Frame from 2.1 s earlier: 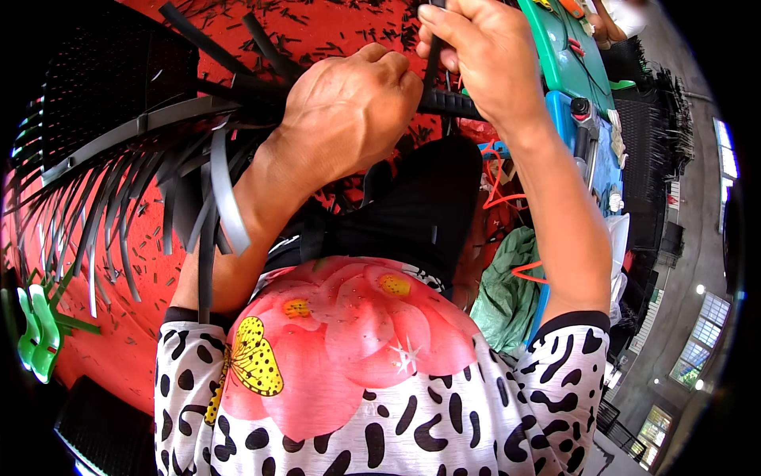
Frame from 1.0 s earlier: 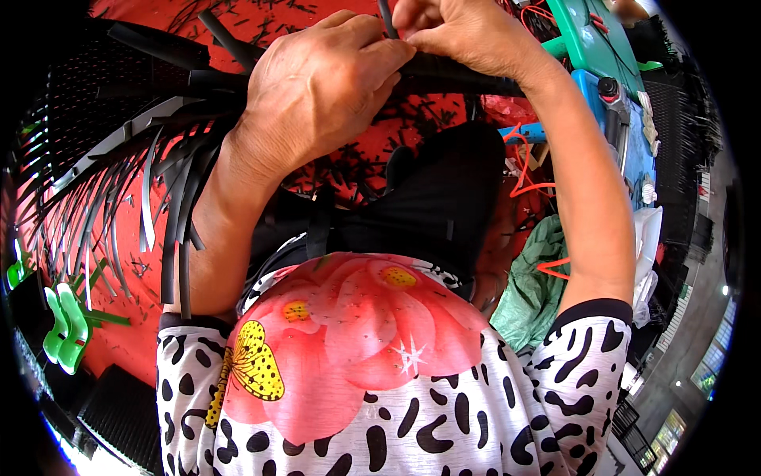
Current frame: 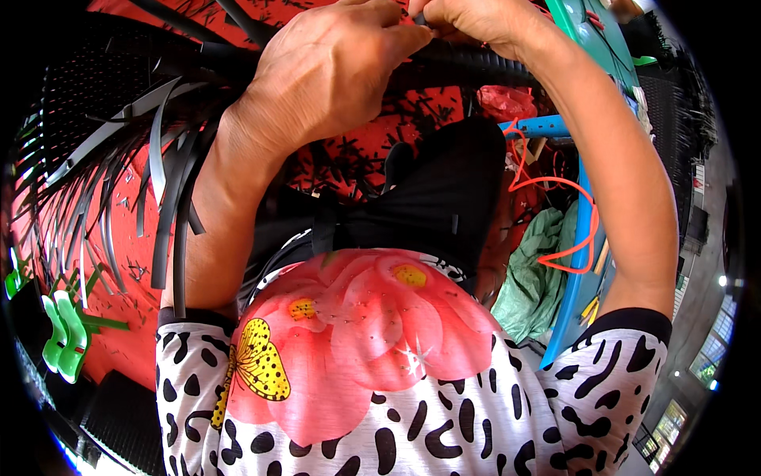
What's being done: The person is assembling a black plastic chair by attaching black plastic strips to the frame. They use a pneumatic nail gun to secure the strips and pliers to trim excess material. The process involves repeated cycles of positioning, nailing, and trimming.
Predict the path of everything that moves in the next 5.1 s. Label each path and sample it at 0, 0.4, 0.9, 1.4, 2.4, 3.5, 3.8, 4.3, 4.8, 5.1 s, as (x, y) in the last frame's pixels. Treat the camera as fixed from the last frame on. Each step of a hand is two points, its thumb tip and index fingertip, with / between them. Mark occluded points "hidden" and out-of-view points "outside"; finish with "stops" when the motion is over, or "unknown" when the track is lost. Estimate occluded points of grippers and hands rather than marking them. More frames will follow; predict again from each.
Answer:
black woven plastic chair: (220, 69) (225, 70) (227, 72) (217, 76) (195, 91) (213, 107) (218, 109) (224, 83) (223, 79) (202, 107)
left hand: (377, 68)/(417, 32) (385, 63)/(420, 31) (382, 65)/(419, 35) (384, 62)/(420, 42) (377, 61)/(399, 45) (393, 81)/(380, 64) (386, 83)/(390, 56) (379, 73)/(400, 47) (359, 99)/(380, 63) (367, 101)/(380, 67)
right hand: (424, 18)/(417, 19) (431, 29)/(421, 26) (432, 40)/(407, 40) (431, 40)/(414, 41) (396, 74)/(404, 73) (415, 39)/(442, 41) (403, 26)/(419, 24) (379, 20)/(404, 22) (589, 114)/(604, 134) (596, 122)/(600, 131)

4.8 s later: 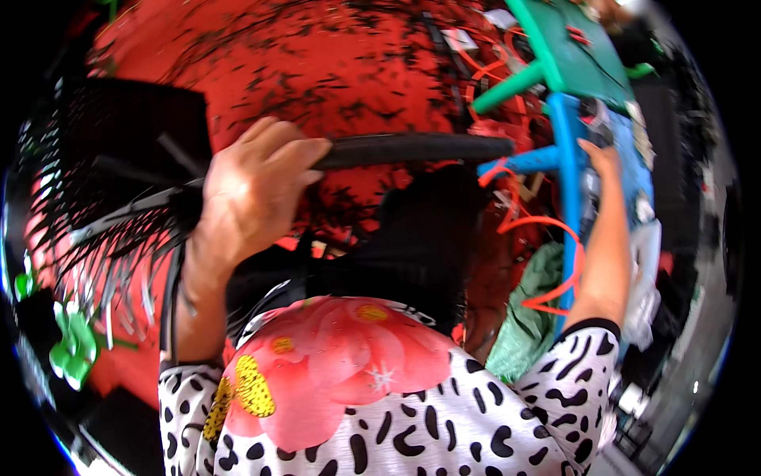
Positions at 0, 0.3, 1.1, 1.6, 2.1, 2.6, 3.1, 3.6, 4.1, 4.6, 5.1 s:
black woven plastic chair: (190, 173) (182, 188) (217, 178) (226, 174) (228, 169) (192, 171) (289, 131) (285, 122) (221, 143) (187, 149) (187, 152)
gray pneumatic nail gun: (597, 133) (592, 149) (110, 429) (145, 407) (192, 410) (609, 184) (606, 167) (602, 157) stops
wooden-handled hammer: hidden hidden hidden hidden hidden hidden hidden (606, 233) (657, 231) (448, 168) (456, 142)
left hand: (305, 176)/(316, 143) (314, 176)/(318, 146) (354, 152)/(353, 137) (355, 148)/(366, 134) (357, 148)/(367, 124) (313, 158)/(321, 128) (257, 112)/(272, 85) (257, 73)/(263, 52) (299, 101)/(320, 36) (306, 93)/(331, 25) (309, 91)/(334, 27)
right hand: (578, 141)/(596, 159) (585, 148)/(591, 157) (476, 339)/(470, 263) (466, 328)/(458, 260) (482, 312)/(488, 294) (587, 170)/(601, 167) (612, 171)/(628, 169) (591, 257)/(607, 258) (648, 243)/(651, 226) (468, 275)/(484, 194) (465, 255)/(479, 194)

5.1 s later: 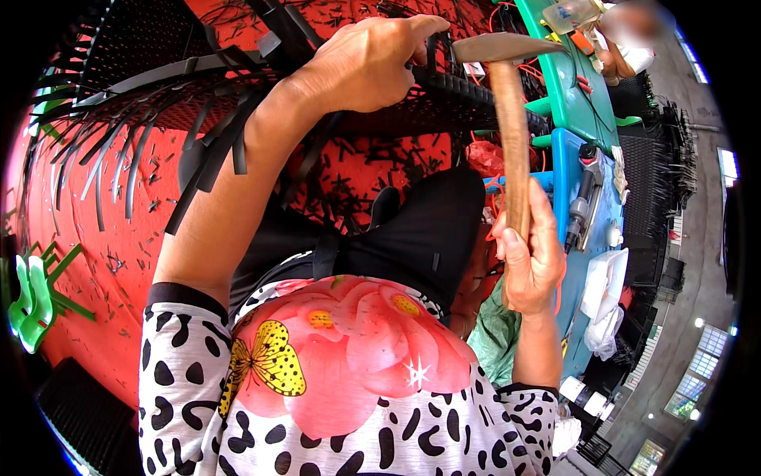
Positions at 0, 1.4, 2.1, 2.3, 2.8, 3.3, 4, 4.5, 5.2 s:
black woven plastic chair: (256, 83) (357, 94) (269, 79) (267, 85) (279, 76) (268, 72) (254, 88) (258, 96) (257, 132)
wooden-handled hammer: (514, 143) (571, 288) stops
yellow-handled pliers: hidden (552, 358) (510, 122) (487, 109) (530, 128) (556, 366) (556, 366) (556, 366) hidden
left hand: (401, 69)/(440, 28) (345, 24)/outside (405, 87)/(442, 28) (405, 95)/(449, 35) (413, 76)/(448, 27) (428, 24)/outside (395, 12)/outside (419, 54)/(431, 30) (407, 133)/(424, 108)
right hand: (500, 233)/(518, 186) (557, 347)/(564, 353) (486, 150)/(508, 113) (476, 142)/(494, 105) (510, 146)/(523, 120) (580, 334)/(594, 341) (399, 109)/(406, 93) (414, 124)/(429, 114) (462, 121)/(461, 133)

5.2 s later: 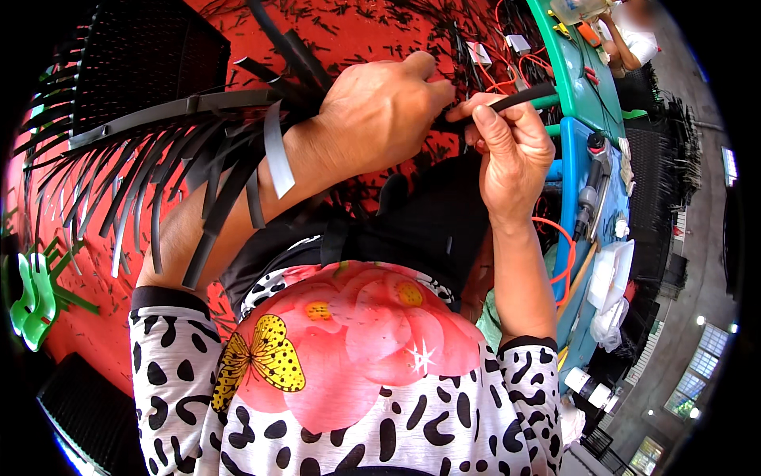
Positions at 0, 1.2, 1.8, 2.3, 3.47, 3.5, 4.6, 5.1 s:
black woven plastic chair: (268, 113) (280, 111) (287, 100) (278, 79) (269, 74) (269, 73) (264, 83) (264, 88)
left hand: (422, 115)/(440, 90) (419, 122)/(425, 100) (415, 116)/(447, 91) (414, 102)/(442, 79) (417, 80)/(445, 65) (417, 80)/(445, 66) (408, 98)/(436, 75) (407, 98)/(432, 79)
right hand: (481, 103)/(479, 115) (472, 32)/(478, 60) (416, 56)/(429, 71) (446, 63)/outside (452, 63)/(445, 58) (451, 63)/(445, 58) (456, 83)/(447, 79) (467, 83)/(473, 72)

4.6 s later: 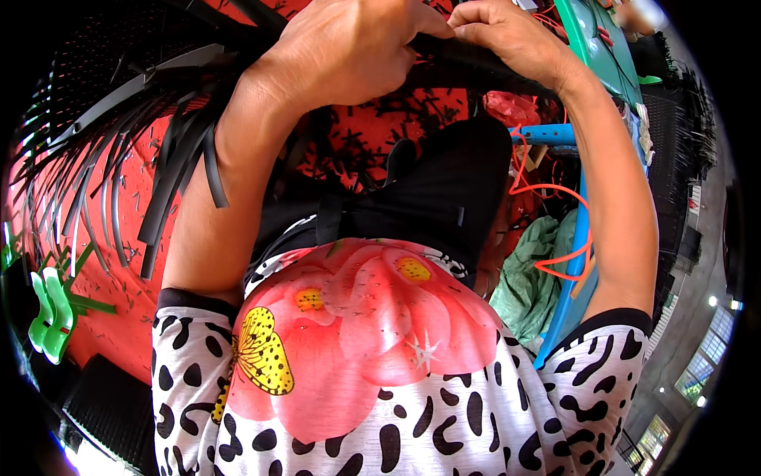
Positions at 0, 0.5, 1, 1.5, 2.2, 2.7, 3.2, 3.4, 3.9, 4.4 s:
black woven plastic chair: (232, 62) (229, 67) (224, 69) (241, 71) (243, 67) (237, 64) (269, 33) (262, 17) (269, 19) (295, 7)
gray pneumatic nail gun: (619, 152) (619, 152) (619, 152) (619, 152) (619, 152) (619, 152) (619, 152) (626, 156) (623, 156) (493, 84)
left hand: (399, 56)/(431, 28) (398, 56)/(427, 34) (396, 62)/(427, 36) (407, 70)/(436, 46) (421, 64)/(405, 38) (397, 55)/(424, 32) (384, 39)/(412, 12) (377, 40)/(405, 9) outside outside
right hand: (458, 37)/(448, 35) (470, 35)/(476, 23) (425, 67)/(427, 60) (411, 98)/(424, 102) outside (423, 6)/(430, 16) (605, 98)/(618, 101) (604, 129)/(625, 152) (604, 151)/(610, 156) (488, 148)/(514, 73)

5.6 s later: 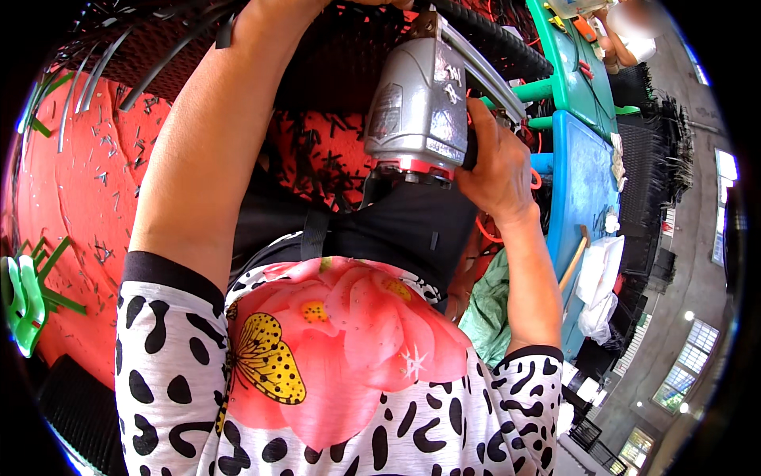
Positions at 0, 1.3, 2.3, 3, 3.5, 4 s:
black woven plastic chair: (303, 48) (348, 48) (285, 32) (272, 54) (283, 51) (279, 55)
gray pneumatic nail gun: (434, 107) (587, 177) stops
yellow-handled pliers: (556, 354) (556, 354) (594, 316) (502, 67) (488, 57) (486, 65)
left hand: (402, 4)/outside outside outside (412, 47)/(426, 35) (387, 48)/(410, 41) (376, 53)/(402, 47)
right hand: (461, 154)/(465, 95) (593, 212)/(602, 217) (599, 308)/(606, 306) (483, 108)/(510, 56) (474, 82)/(497, 55) (474, 78)/(483, 46)

